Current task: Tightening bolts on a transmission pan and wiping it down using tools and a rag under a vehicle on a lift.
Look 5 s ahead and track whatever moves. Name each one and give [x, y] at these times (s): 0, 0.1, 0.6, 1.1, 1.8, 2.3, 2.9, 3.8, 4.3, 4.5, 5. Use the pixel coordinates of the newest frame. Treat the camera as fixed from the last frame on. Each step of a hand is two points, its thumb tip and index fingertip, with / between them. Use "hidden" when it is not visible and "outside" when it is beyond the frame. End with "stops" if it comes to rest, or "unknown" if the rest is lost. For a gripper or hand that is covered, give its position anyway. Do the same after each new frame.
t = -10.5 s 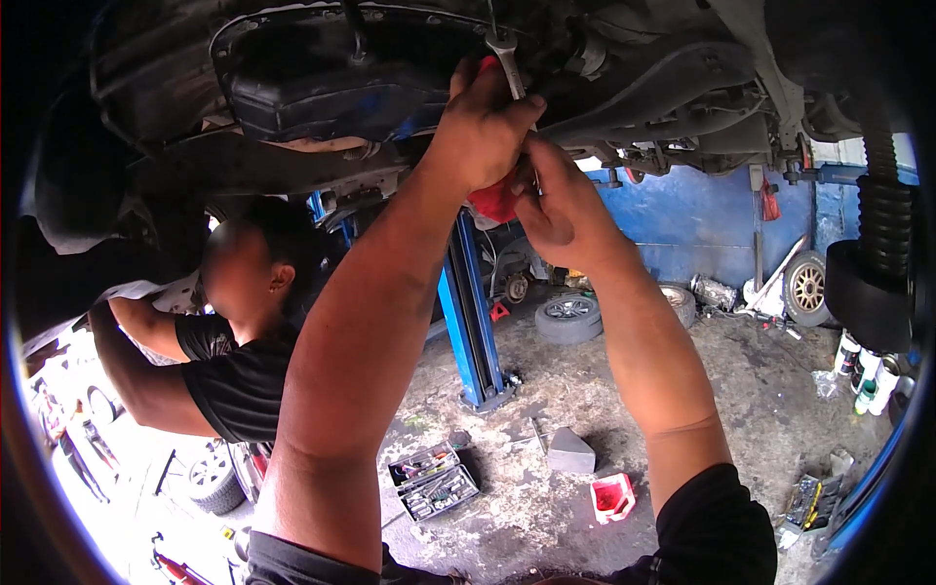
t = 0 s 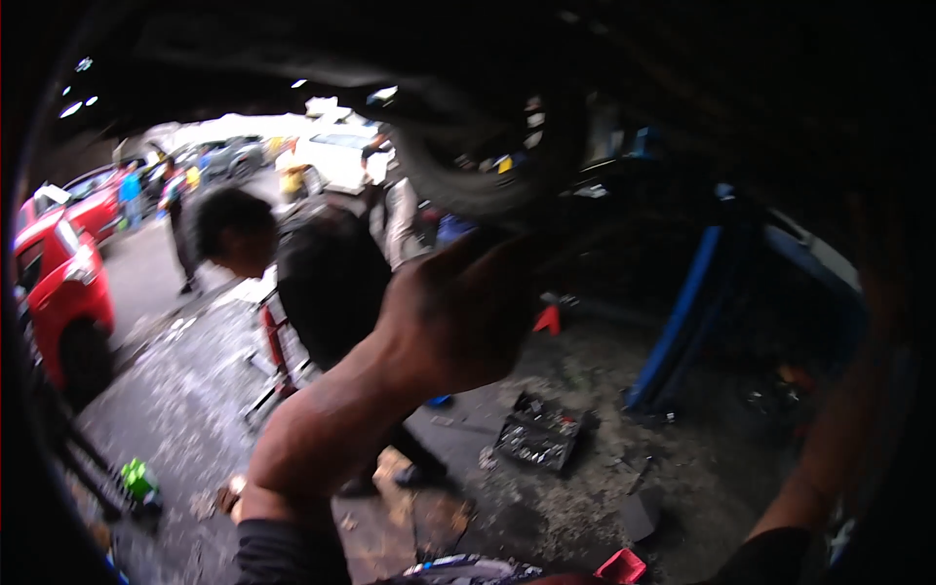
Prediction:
silver combination wrench: [573, 244] [609, 179] hidden hidden hidden hidden hidden hidden hidden hidden hidden
left hand: [517, 287]/[543, 249] [533, 233]/[572, 181] [794, 47]/[810, 37] [791, 42]/[791, 30] [780, 34]/[793, 18] [784, 30]/[798, 12] [784, 28]/outside unknown
right hand: [844, 202]/[857, 155] [831, 191]/[854, 154] [833, 208]/[852, 158] [830, 211]/[852, 164] [829, 212]/[850, 162] [827, 210]/[850, 160] [834, 206]/[849, 161] [839, 214]/[847, 199] [839, 216]/[846, 197] [835, 214]/[845, 192] [834, 210]/[844, 186]

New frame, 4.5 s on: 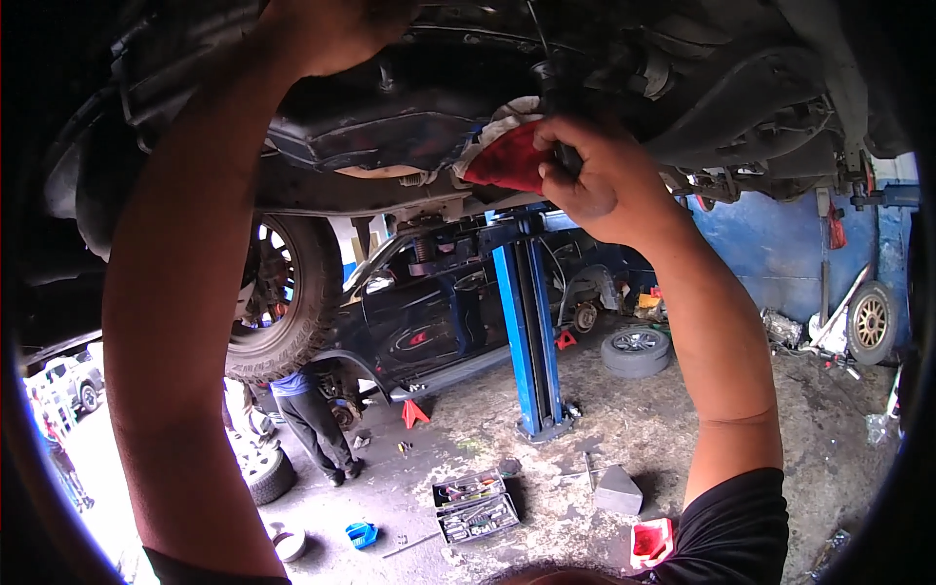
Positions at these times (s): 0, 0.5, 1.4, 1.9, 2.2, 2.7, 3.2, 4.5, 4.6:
left hand: outside [328, 18]/outside [371, 48]/[365, 40] [392, 26]/[389, 19] [406, 12]/[388, 8] outside outside [400, 1]/outside [390, 15]/[378, 9]

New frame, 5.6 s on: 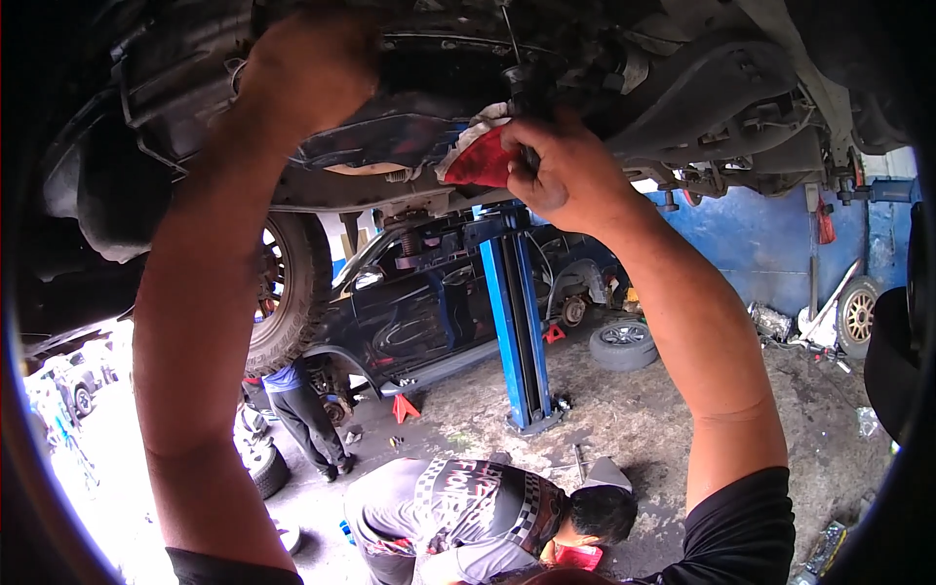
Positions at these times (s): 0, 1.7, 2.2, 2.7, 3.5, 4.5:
red rag: [478, 158] hidden hidden [484, 148] [483, 184] [496, 189]
right hand: [521, 174]/[515, 145] [527, 156]/[526, 109] [519, 145]/[517, 117] [499, 149]/[524, 92] [504, 148]/[474, 151] [519, 155]/[488, 153]

